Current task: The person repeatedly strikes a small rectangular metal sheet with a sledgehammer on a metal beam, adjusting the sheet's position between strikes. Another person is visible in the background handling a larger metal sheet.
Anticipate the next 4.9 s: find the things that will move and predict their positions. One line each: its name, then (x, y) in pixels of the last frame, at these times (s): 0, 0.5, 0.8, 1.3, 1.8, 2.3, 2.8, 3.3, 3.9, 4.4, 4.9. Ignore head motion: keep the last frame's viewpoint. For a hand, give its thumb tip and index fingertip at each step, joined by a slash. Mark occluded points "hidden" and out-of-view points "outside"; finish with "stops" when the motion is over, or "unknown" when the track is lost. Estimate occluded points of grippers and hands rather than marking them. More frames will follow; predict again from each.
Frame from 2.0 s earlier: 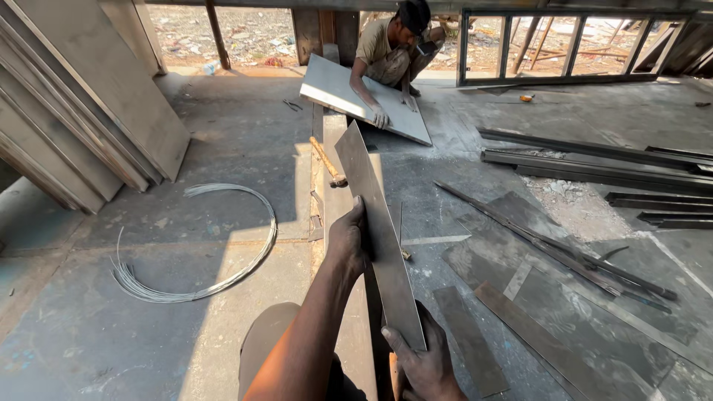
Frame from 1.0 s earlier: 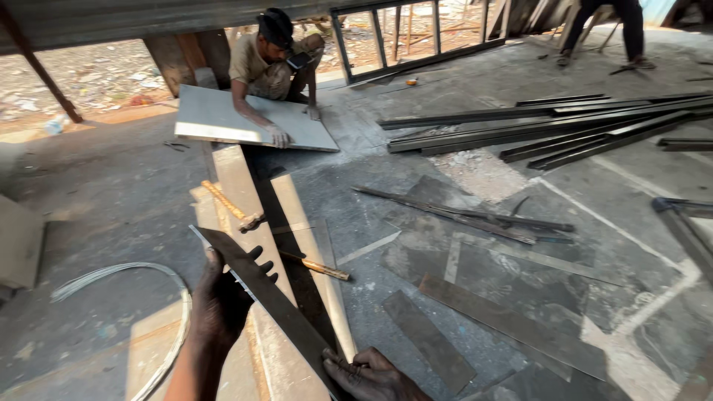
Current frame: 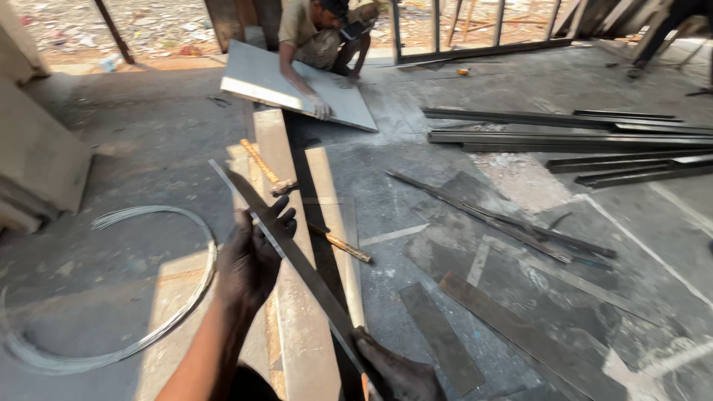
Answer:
small rectangular metal sheet: (296, 265) (293, 245) (237, 311) (230, 332) (235, 330) (236, 328) (231, 329) (235, 331) (238, 325) (235, 327) (232, 329)
large wooden mallet (sledgehammer): (365, 388) (365, 388) outside (359, 393) (394, 261) (423, 227) (416, 267) (356, 280) (449, 277) (529, 254) (471, 251)
left hand: (235, 211)/(264, 193) (284, 225)/(288, 209) (290, 287)/(266, 286) (291, 313)/(266, 315) (291, 314)/(266, 316) (292, 311)/(267, 314) (286, 314)/(262, 313) (288, 314)/(266, 317) (291, 313)/(268, 316) (290, 313)/(266, 316) (286, 313)/(261, 317)
right hand: (372, 377)/(367, 341) outside/(408, 374) outside outside (379, 353)/(391, 341) (451, 286)/(463, 280) (392, 352)/(403, 344) (366, 358)/(380, 334) (400, 345)/(421, 336) (459, 307)/(483, 308) (430, 323)/(443, 323)

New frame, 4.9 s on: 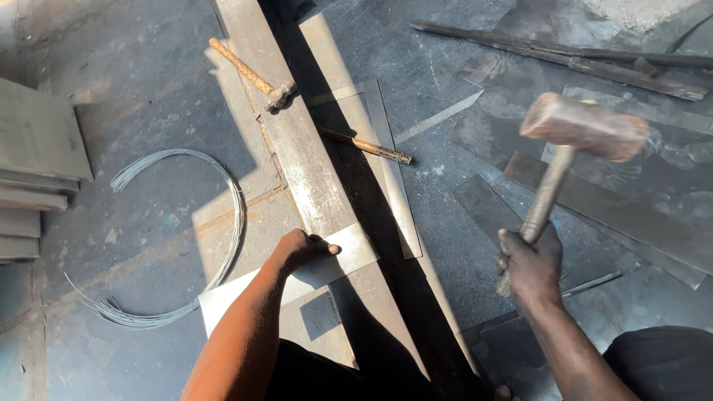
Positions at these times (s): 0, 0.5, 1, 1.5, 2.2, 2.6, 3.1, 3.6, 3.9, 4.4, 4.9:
small rectangular metal sheet: (290, 277) (291, 280) (292, 276) (289, 267) (307, 263) (306, 276) (305, 281) (310, 288) (306, 294) (311, 286) (299, 290)
large wooden mallet (sledgehammer): (566, 153) (464, 209) (416, 246) (403, 258) (408, 275) (509, 162) (481, 194) (639, 221) (407, 242) (594, 174) (552, 149)
left hand: (337, 250)/(314, 256) (339, 252)/(318, 253) (345, 249)/(325, 250) (339, 240)/(317, 235) (346, 255)/(347, 241) (341, 261)/(347, 227) (365, 281)/(348, 238) (359, 278)/(350, 247) (353, 277)/(345, 248) (368, 277)/(347, 245) (357, 277)/(337, 244)
right hand: (504, 235)/(519, 230) (458, 291)/(468, 281) (429, 322)/(434, 293) (430, 234)/(442, 204) (436, 257)/(449, 227) (482, 266)/(499, 236) (480, 277)/(475, 302) (557, 246)/(562, 245) (433, 346)/(439, 335) (496, 296)/(505, 290) (491, 291)/(494, 291)

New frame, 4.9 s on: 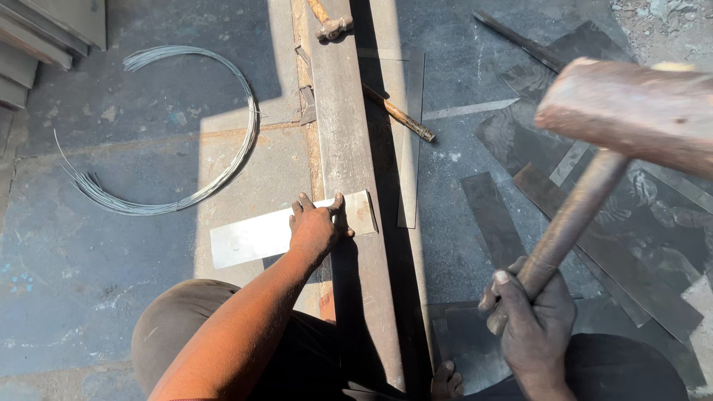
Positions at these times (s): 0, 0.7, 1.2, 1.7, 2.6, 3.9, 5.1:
small rectangular metal sheet: (293, 228) (300, 238) (296, 234) (297, 235) (295, 234) (299, 242) (296, 236)
large wooden mallet (sledgehammer): (618, 154) (544, 192) (494, 184) (409, 210) (563, 109) (698, 298) (547, 90)
left hand: (355, 233)/(343, 196) (353, 238)/(351, 205) (338, 218)/(333, 217) (344, 221)/(335, 218) (345, 212)/(338, 216) (349, 216)/(342, 224) (342, 223)/(345, 222)
right hand: (502, 275)/(504, 276) (485, 303)/(479, 309) (461, 285)/(455, 295) (429, 292)/(441, 286) (474, 276)/(487, 222) (648, 317)/(612, 273) (517, 289)/(524, 245)

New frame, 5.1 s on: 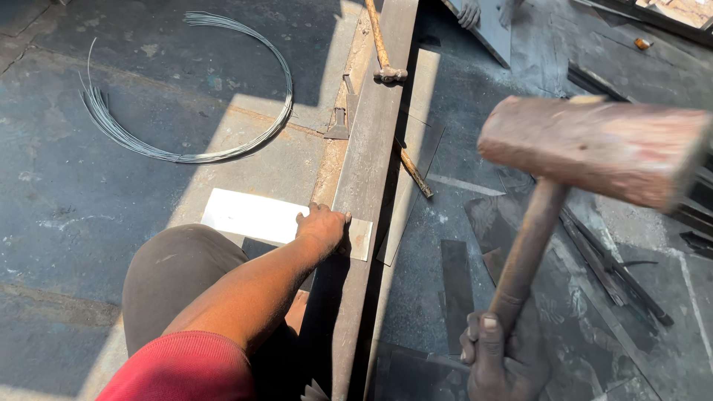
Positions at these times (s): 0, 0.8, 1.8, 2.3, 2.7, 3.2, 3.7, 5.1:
small rectangular metal sheet: (287, 223) (289, 222) (305, 206) (292, 217) (295, 217) (297, 214) (290, 221) (301, 216)
large wooden mallet (sledgehammer): (563, 178) (446, 239) (441, 263) (505, 237) (515, 247) (527, 258) (407, 278) (398, 263)
left hand: (336, 227)/(336, 229) (339, 222)/(330, 224) (343, 229)/(370, 209) (339, 234)/(359, 209) (346, 222)/(356, 214) (345, 222)/(361, 209) (337, 246)/(353, 220) (340, 241)/(357, 213)
right hand: (490, 326)/(502, 294) (422, 319)/(447, 296) (423, 328)/(421, 321) (453, 333)/(465, 317) (597, 325)/(602, 330) (459, 308)/(461, 315) (371, 340)/(379, 340) (386, 339)/(392, 335)

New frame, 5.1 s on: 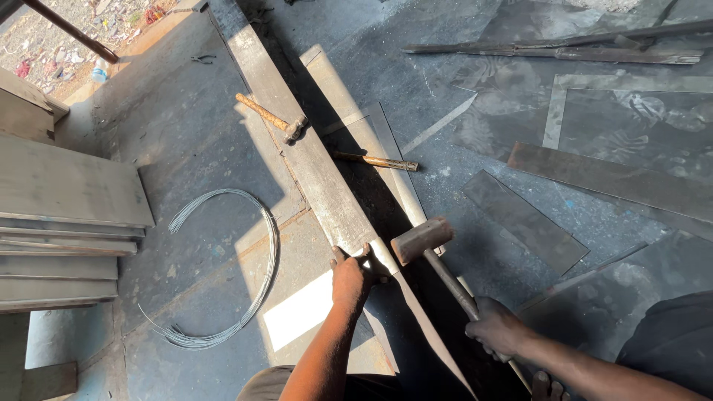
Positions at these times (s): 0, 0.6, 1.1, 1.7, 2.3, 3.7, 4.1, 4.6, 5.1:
small rectangular metal sheet: (329, 292) (318, 309) (334, 293) (327, 294) (326, 297) (324, 296) (326, 297) stops
large wooden mallet (sledgehammer): (427, 253) (444, 256) (438, 231) (592, 97) (474, 183) (404, 229) (396, 247) (358, 240) (381, 248)
left hand: (372, 279)/(365, 248) (346, 260)/(347, 247) (350, 262)/(350, 260) (363, 259)/(339, 264) (368, 267)/(352, 265) (366, 267)/(350, 266) (361, 267)/(357, 265) (358, 269)/(358, 268) (355, 263)/(354, 267)
right hand: (471, 319)/(477, 309) (450, 303)/(457, 304) (451, 260)/(457, 280) (502, 231)/(510, 232) (462, 288)/(462, 280) (450, 286)/(468, 292) (410, 283)/(417, 259) (424, 297)/(440, 286) (446, 298)/(463, 285)

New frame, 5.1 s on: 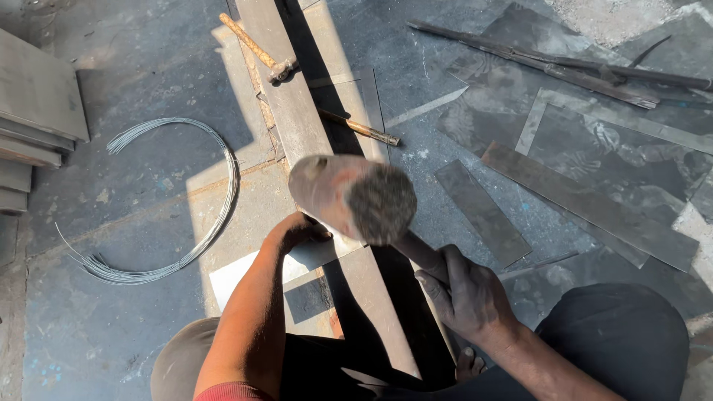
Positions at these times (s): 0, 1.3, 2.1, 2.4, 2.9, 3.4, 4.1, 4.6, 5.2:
small rectangular metal sheet: (287, 261) (292, 252) (291, 255) (294, 256) (290, 252) (292, 255) (297, 255) (293, 254) (287, 194)
large wooden mallet (sledgehammer): (370, 214) (416, 175) (346, 205) (332, 93) (336, 144) (356, 207) (378, 192) (421, 206) (445, 234)
left hand: (327, 227)/(325, 231) (336, 232)/(321, 232) (334, 234)/(319, 234) (335, 234)/(320, 233) (336, 233)/(322, 232) (337, 237)/(322, 235) (337, 233)/(324, 232) (335, 234)/(321, 234) (320, 191)/(325, 188)
right hand: (427, 275)/(443, 266) (410, 260)/(413, 218) (391, 266)/(395, 225) (396, 247)/(406, 188) (404, 248)/(409, 204) (404, 262)/(407, 223) (428, 271)/(436, 236) (436, 278)/(449, 262) (446, 272)/(452, 275)

